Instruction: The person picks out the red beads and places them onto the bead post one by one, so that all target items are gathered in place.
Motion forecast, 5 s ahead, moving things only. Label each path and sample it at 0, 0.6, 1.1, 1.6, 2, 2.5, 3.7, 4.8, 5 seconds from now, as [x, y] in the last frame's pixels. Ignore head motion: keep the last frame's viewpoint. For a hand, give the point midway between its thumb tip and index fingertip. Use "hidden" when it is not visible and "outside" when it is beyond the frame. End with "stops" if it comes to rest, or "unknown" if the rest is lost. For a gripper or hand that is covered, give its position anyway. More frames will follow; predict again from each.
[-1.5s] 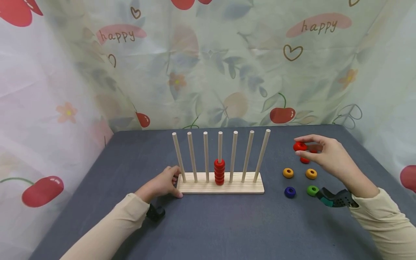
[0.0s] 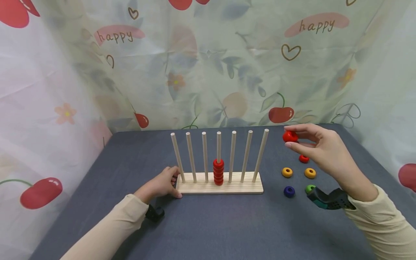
red wooden bead: [290, 136] [283, 129] [271, 126] [257, 129] [246, 128] [237, 124] [224, 126] [221, 131] [222, 132]
right hand: [283, 138] [276, 130] [265, 127] [252, 130] [243, 130] [233, 126] [219, 127] [217, 133] [217, 134]

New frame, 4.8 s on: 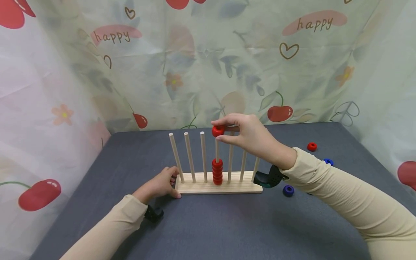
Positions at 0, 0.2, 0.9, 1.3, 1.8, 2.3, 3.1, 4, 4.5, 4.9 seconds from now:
red wooden bead: [218, 131] [219, 132] [217, 157] stops
right hand: [215, 133] [215, 133] [215, 134] [215, 134] [217, 132] [230, 121] [267, 110] [293, 121] [294, 135] [294, 141]

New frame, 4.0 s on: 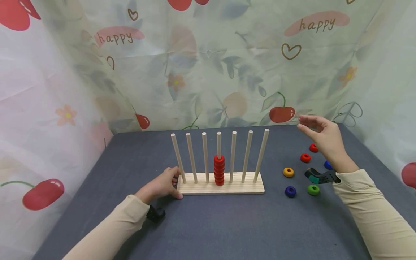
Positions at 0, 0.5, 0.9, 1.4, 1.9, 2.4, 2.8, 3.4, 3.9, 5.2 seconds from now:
red wooden bead: [306, 158] [306, 158] [306, 158] [306, 158] [305, 157] [305, 157] [305, 156] [305, 155] [306, 153] [302, 146]
right hand: [295, 122] [296, 135] [296, 141] [296, 150] [296, 156] [298, 157] [297, 157] [298, 156] [298, 153] [292, 146]

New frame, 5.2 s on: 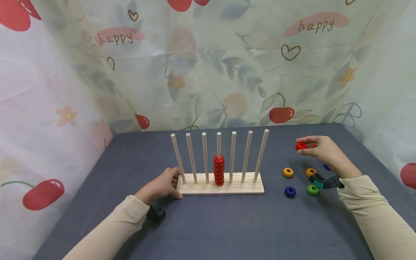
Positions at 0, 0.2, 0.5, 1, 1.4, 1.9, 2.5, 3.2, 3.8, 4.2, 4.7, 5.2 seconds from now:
red wooden bead: [302, 147] [299, 146] [295, 144] [290, 144] [288, 143] [287, 139] [287, 133] [275, 130] [253, 133] [240, 133] [229, 122] [224, 123]
right hand: [291, 146] [289, 145] [284, 143] [280, 143] [279, 142] [279, 138] [279, 133] [269, 130] [248, 135] [235, 135] [225, 124] [220, 125]

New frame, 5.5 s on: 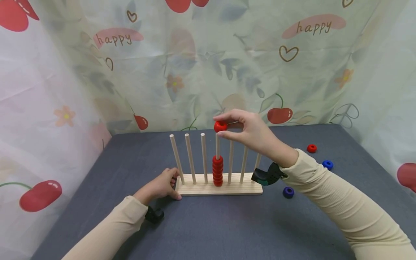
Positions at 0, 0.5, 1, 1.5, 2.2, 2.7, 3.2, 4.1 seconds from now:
red wooden bead: [220, 126] [219, 130] [218, 132] [218, 134] [218, 154] stops

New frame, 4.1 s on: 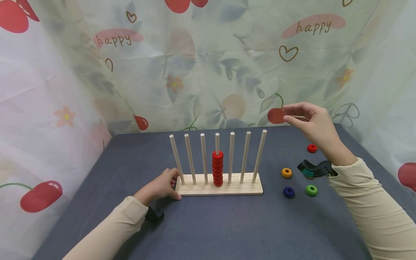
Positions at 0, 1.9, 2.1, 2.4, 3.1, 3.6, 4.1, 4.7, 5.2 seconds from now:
red wooden bead: [312, 148] [312, 148] [312, 148] [312, 148] [311, 148] [311, 147] [313, 147] [317, 144] [317, 139]
right hand: [281, 114] [306, 136] [306, 138] [304, 140] [302, 145] [305, 147] [306, 146] [309, 142] [307, 137]

